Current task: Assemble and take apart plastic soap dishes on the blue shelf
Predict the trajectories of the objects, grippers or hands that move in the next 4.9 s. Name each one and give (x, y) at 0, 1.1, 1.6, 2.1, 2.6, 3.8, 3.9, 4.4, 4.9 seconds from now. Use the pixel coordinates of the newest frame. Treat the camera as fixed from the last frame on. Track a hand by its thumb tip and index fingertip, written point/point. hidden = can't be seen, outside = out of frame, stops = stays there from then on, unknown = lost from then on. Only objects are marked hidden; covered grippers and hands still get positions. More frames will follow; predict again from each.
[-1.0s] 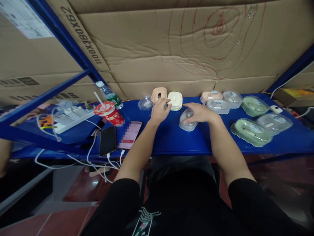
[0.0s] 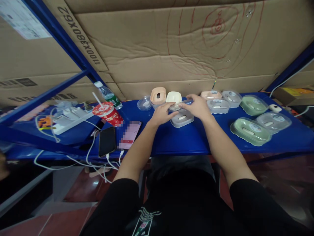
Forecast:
clear soap dish lid: (181, 106) (144, 102) stops
grey soap dish base: (183, 119) (183, 119) (181, 118) (180, 103) (178, 97) (156, 92) stops
cream soap dish tray: hidden hidden hidden hidden (189, 119) (190, 121) (190, 121) (184, 103) (186, 104)
left hand: (176, 110)/(174, 104) (140, 99)/(136, 99) (139, 100)/(131, 100) (177, 110)/(172, 97) (181, 120)/(176, 102) (157, 102)/(157, 97) (158, 102)/(157, 98) (178, 109)/(175, 103) (185, 116)/(184, 111)
right hand: (179, 104)/(184, 96) (180, 109)/(183, 101) (183, 125)/(180, 109) (180, 107)/(185, 99) (184, 97)/(189, 93) (186, 118)/(181, 114) (186, 117)/(181, 114) (193, 101)/(191, 98) (195, 100)/(194, 97)

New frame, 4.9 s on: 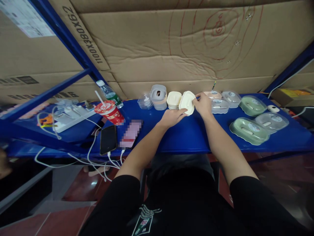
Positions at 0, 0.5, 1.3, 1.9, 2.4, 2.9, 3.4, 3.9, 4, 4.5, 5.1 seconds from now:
cream soap dish tray: (187, 103) (175, 98) (173, 96) (173, 96) (173, 96) (173, 96) (173, 96) (173, 96) (173, 96) (173, 96) hidden
clear soap dish lid: (219, 104) (219, 104) (184, 110) (178, 98) (138, 93) (142, 98) stops
grey soap dish base: (219, 108) (219, 108) (190, 120) (187, 128) (187, 128) (184, 123) (189, 103) (183, 103) (184, 102) (185, 100) (186, 114)
cream soap dish tray: hidden hidden hidden hidden hidden hidden hidden hidden hidden (175, 99) (171, 94)
left hand: (185, 115)/(185, 110) (173, 105)/(171, 99) (182, 112)/(180, 105) (165, 97)/(166, 97) (135, 99)/(135, 98) (133, 94)/(130, 94) (186, 107)/(179, 109) (183, 106)/(177, 105) (183, 106)/(177, 107) (174, 97)/(174, 104) (161, 92)/(165, 94)
right hand: (196, 99)/(194, 97) (193, 103)/(198, 99) (181, 120)/(180, 107) (181, 101)/(185, 91) (179, 123)/(178, 116) (180, 114)/(180, 114) (195, 94)/(194, 94) (187, 93)/(188, 94) (188, 93)/(188, 93) (192, 90)/(189, 90) (182, 98)/(178, 94)

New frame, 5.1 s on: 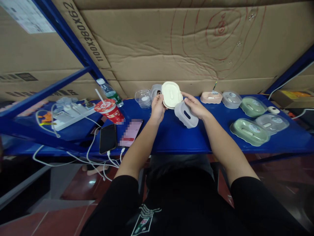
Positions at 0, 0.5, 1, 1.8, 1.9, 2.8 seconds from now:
grey soap dish base: (186, 114) (184, 111) (181, 113) (193, 98) (187, 94) (154, 90)
left hand: (162, 91)/(166, 94) (176, 100)/(175, 97) unknown
right hand: (182, 98)/(179, 94) (185, 95)/(183, 97) (182, 98)/(180, 97) (208, 88)/(199, 87) (205, 88)/(199, 86) (200, 110)/(206, 99)

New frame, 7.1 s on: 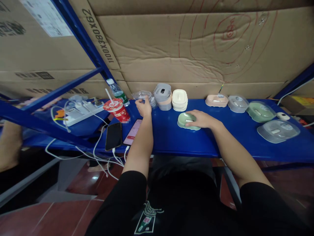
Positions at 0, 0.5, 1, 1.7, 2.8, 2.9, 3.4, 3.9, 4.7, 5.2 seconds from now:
clear soap dish lid: (142, 96) (144, 94) (149, 98) stops
green soap dish base: (189, 121) (189, 121) (189, 121) (188, 115) (205, 94) (205, 94) (202, 95) (197, 98) (163, 87) (163, 87)
cream soap dish tray: hidden hidden hidden hidden (178, 87) (180, 87) (181, 95) stops
left hand: (147, 97)/(143, 101) (142, 97)/(142, 101) (141, 94)/(144, 97) (170, 99)/(168, 98) (176, 97)/(175, 88) (177, 98)/(178, 89) (182, 105)/(183, 100) (197, 114)/(196, 109) (163, 94)/(163, 92) (168, 94)/(159, 85)
right hand: (185, 125)/(184, 114) (185, 125)/(184, 114) (185, 125)/(183, 114) (187, 123)/(185, 107) (214, 91)/(200, 89) (214, 92)/(200, 89) (210, 93)/(198, 88) (205, 96)/(191, 92) (184, 95)/(187, 90) (191, 99)/(197, 89)

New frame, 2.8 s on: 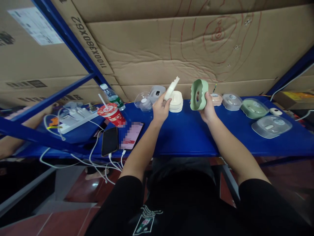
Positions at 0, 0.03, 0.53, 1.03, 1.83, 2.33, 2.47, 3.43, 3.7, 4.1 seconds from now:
green soap dish base: (199, 94) (199, 94) (198, 95) (191, 98) (156, 88) (155, 89) (156, 89) (158, 89) stops
cream soap dish tray: (171, 88) (173, 88) (176, 96) stops
clear soap dish lid: (216, 98) (216, 98) (216, 98) (216, 98) (216, 98) (216, 98) (218, 97) (190, 104) (189, 111) (130, 86)
peach soap dish base: (216, 101) (216, 101) (216, 101) (216, 101) (216, 101) (216, 101) (217, 101) (198, 112) stops
left hand: (170, 99)/(169, 90) (171, 99)/(172, 91) (177, 106)/(179, 101) (192, 114)/(191, 110) (158, 96)/(157, 94) (162, 96)/(153, 88) (165, 96)/(156, 88) (182, 107)/(181, 100) (178, 105)/(180, 102) (129, 95)/(122, 90)
right hand: (206, 91)/(194, 89) (207, 91)/(194, 89) (202, 93)/(191, 89) (198, 97)/(185, 93) (179, 96)/(182, 91) (186, 100)/(191, 89) (195, 102)/(202, 92) (194, 112)/(188, 103) (193, 113)/(182, 110) (197, 99)/(195, 94)

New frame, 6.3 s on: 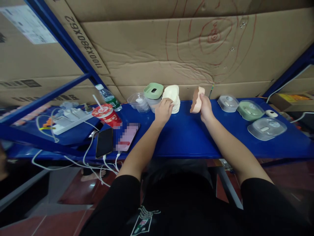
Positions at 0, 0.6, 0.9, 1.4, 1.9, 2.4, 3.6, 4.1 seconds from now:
peach soap dish base: (197, 100) (192, 99) (171, 84) (153, 87) stops
clear soap dish lid: (228, 102) (228, 102) (228, 102) (210, 101) (204, 104) (183, 111) (137, 99) (131, 103)
grey soap dish base: (228, 105) (228, 105) (228, 105) (209, 103) (204, 108) (208, 106) (202, 105) (198, 107)
left hand: (172, 104)/(172, 103) (188, 115)/(189, 113) (168, 101)/(171, 97) (154, 94)/(154, 88) (161, 98)/(157, 89) (174, 106)/(178, 102) (127, 97)/(124, 92) (132, 100)/(129, 99)
right hand: (203, 91)/(197, 95) (200, 95)/(191, 91) (201, 97)/(207, 87) (205, 104)/(211, 99) (202, 101)/(207, 97) (197, 97)/(185, 105) (198, 112)/(204, 103) (194, 111)/(198, 102)

